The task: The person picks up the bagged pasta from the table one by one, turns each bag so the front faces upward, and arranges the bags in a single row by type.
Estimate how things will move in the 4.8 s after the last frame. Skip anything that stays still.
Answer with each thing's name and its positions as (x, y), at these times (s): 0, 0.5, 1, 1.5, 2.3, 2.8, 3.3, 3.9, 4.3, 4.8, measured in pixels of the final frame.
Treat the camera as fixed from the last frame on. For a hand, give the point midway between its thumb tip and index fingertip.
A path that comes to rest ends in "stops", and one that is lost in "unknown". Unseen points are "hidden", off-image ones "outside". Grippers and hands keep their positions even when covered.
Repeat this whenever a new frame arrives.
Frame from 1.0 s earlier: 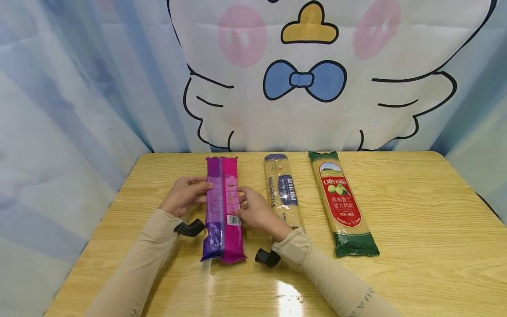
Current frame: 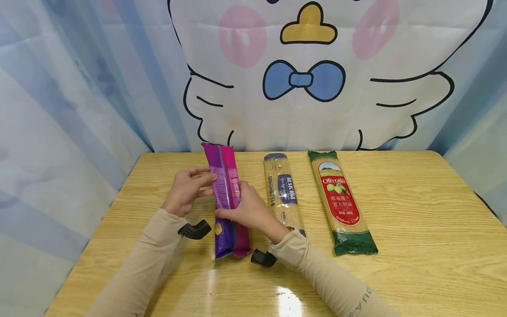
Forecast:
purple and pink spaghetti bag: (227, 200) (227, 196) (227, 194) (228, 194) (228, 190) (232, 188) (233, 188) (234, 190) (231, 190) (229, 192)
right hand: (224, 198) (232, 193) (234, 191) (234, 192) (235, 184) (234, 189) (238, 187) (239, 188) stops

